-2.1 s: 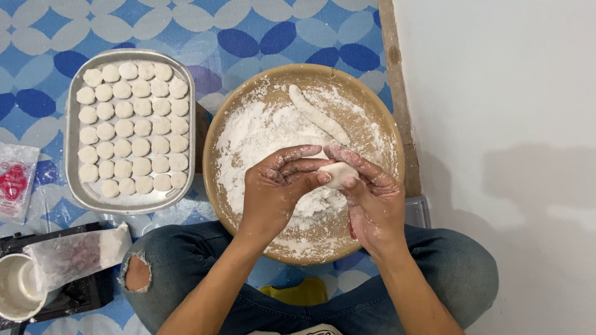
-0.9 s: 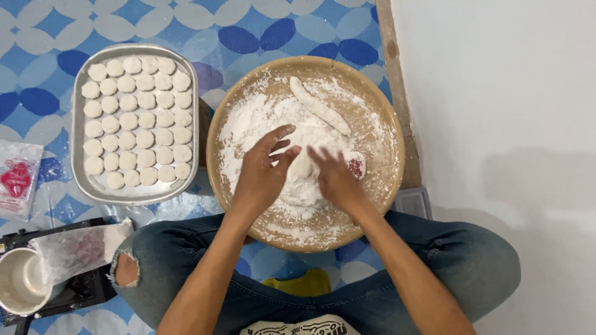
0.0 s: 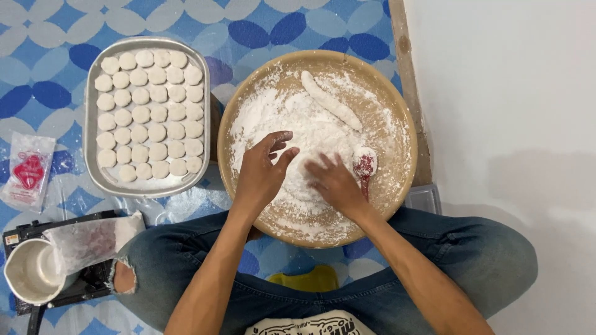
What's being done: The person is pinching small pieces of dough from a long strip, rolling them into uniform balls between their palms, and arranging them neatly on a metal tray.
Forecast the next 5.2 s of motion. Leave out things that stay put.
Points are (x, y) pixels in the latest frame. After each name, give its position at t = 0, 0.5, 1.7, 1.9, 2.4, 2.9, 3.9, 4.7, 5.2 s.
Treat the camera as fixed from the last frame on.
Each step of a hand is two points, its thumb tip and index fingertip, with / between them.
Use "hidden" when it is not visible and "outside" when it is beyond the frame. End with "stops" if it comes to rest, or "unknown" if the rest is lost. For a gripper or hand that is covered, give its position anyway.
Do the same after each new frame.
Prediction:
flattened white dough disc: hidden hidden hidden hidden (296, 153) (295, 158) (310, 162) (318, 154) (313, 154)
left hand: (296, 148)/(290, 135) (306, 176)/(315, 157) (292, 147)/(290, 139) (287, 145)/(278, 128) (300, 161)/(295, 139) (303, 162)/(301, 150) (315, 147)/(313, 143) (320, 153)/(312, 142) (312, 145)/(307, 138)
right hand: (303, 186)/(304, 169) (345, 152)/(341, 138) (346, 151)/(341, 135) (343, 150)/(338, 136) (345, 148)/(340, 136) (330, 155)/(328, 143) (313, 166)/(319, 137) (326, 154)/(328, 145) (319, 157)/(324, 145)

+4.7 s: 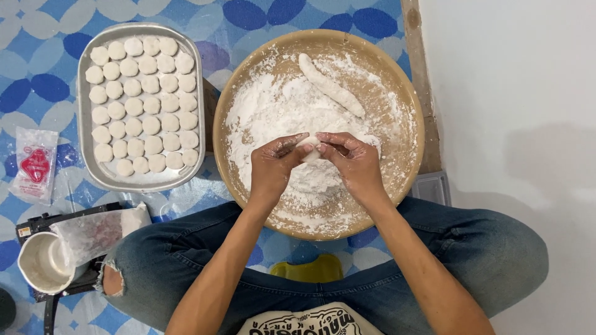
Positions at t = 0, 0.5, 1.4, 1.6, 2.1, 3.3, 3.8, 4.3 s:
flattened white dough disc: (310, 148) (305, 149) (296, 149) (297, 150) (304, 163) (288, 163) (293, 172) (287, 180)
left hand: (312, 148)/(305, 135) (303, 139)/(299, 130) (291, 147)/(287, 135) (290, 146)/(288, 130) (298, 158)/(296, 147) (287, 153)/(286, 129) (298, 171)/(297, 132) (288, 179)/(296, 140)
right hand: (319, 148)/(322, 138) (311, 152)/(316, 139) (302, 152)/(304, 133) (305, 155)/(305, 130) (303, 153)/(299, 133) (283, 184)/(277, 138) (281, 195)/(282, 151) (298, 202)/(284, 153)

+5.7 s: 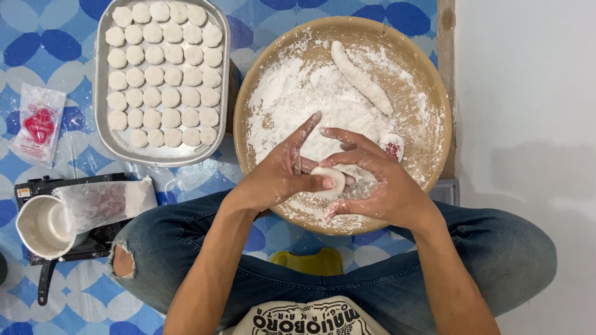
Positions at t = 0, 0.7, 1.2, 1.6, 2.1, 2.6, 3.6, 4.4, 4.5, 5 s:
flattened white dough disc: (328, 181) (324, 173) (317, 164) (318, 176) (291, 177) (152, 121) (124, 139) stops
left hand: (330, 181)/(319, 112) (327, 173)/(321, 104) (319, 160)/(316, 107) (322, 184)/(311, 110) (286, 177)/(286, 115) (139, 125)/(117, 89) (120, 142)/(117, 129) (118, 134)/(118, 128) (129, 124)/(134, 119) (395, 126)/(387, 125)
right hand: (329, 214)/(321, 165) (325, 216)/(315, 149) (316, 206)/(311, 139) (310, 200)/(309, 153) (296, 203)/(284, 152) (162, 120)/(171, 99) (132, 137)/(129, 130) (335, 158)/(334, 152) (365, 156)/(363, 154) (390, 134)/(387, 128)

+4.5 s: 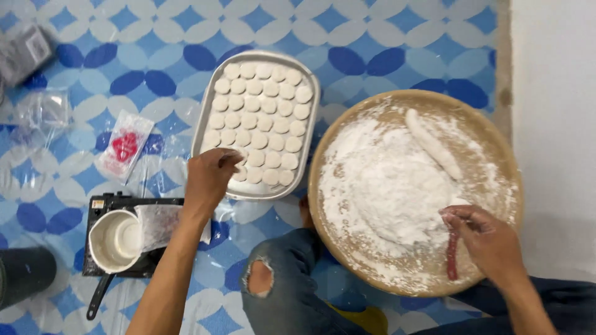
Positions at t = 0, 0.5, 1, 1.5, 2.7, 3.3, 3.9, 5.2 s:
left hand: (238, 161)/(242, 157) (511, 198)/(501, 196) (472, 200)/(467, 195) (445, 191)/(448, 191) (476, 204)/(485, 199) (479, 187)/(482, 189) (488, 197)/(494, 192) (472, 189)/(466, 172)
right hand: (449, 218)/(445, 215) (484, 202)/(479, 195) (474, 216)/(477, 211) (466, 205)/(460, 205) (489, 208)/(469, 204) (482, 217)/(461, 188) (512, 226)/(474, 199) (478, 187)/(455, 177)

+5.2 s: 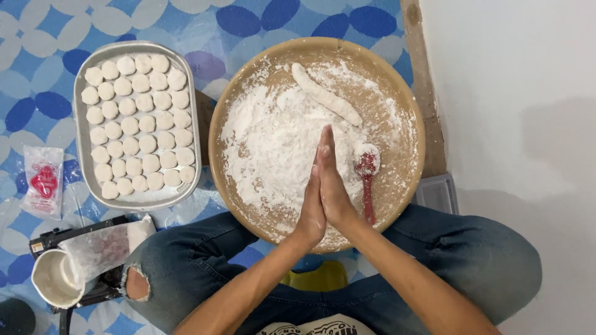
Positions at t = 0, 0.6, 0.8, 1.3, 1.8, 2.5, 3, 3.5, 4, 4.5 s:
long dough strip: (324, 96) (324, 96) (324, 96) (324, 96) (324, 96) (324, 96) (324, 96) (324, 96) (324, 96) (314, 81)
left hand: (321, 150)/(329, 128) (248, 121)/(290, 104) (238, 122)/(289, 106) (291, 123)/(322, 124) (323, 163)/(320, 162) (335, 172)/(336, 164) (345, 175)/(352, 178) (313, 165)/(326, 161) (324, 139)/(324, 131) (340, 104)/(347, 96)
right hand: (312, 152)/(312, 139) (279, 208)/(286, 165) (279, 201)/(281, 162) (324, 128)/(326, 105) (373, 124)/(347, 105) (384, 128)/(351, 110) (404, 131)/(361, 124) (361, 144)/(371, 127) (346, 126)/(356, 116) (347, 110)/(358, 92)

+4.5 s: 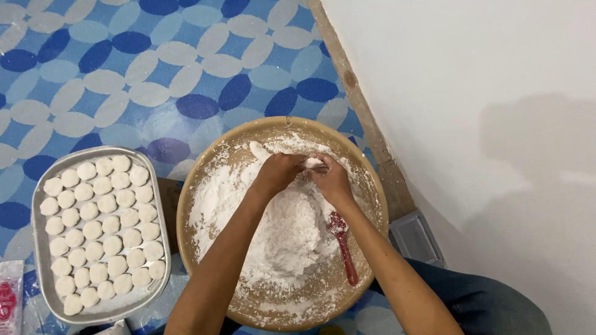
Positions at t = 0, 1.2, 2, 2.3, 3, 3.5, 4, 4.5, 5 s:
long dough strip: (270, 158) (267, 161) (235, 245) (235, 245) (235, 245) (235, 245) (235, 245) (235, 245) (277, 172)
small white dough ball: (315, 164) (320, 168) (257, 272) (258, 281) (262, 305) (264, 324) (254, 296) (246, 276) (240, 260)
left hand: (300, 169)/(306, 161) (303, 173)/(305, 162) (212, 235)/(259, 188) (169, 262)/(214, 264) (174, 274)/(233, 219) (157, 291)/(237, 218) (208, 274)/(267, 226) (195, 231)/(250, 205) (196, 222)/(240, 223)
right hand: (307, 175)/(314, 156) (319, 170)/(324, 162) (283, 308)/(264, 252) outside outside/(192, 324) (248, 328)/(243, 239) (265, 302)/(257, 207) (241, 236)/(252, 189) (308, 191)/(317, 181)

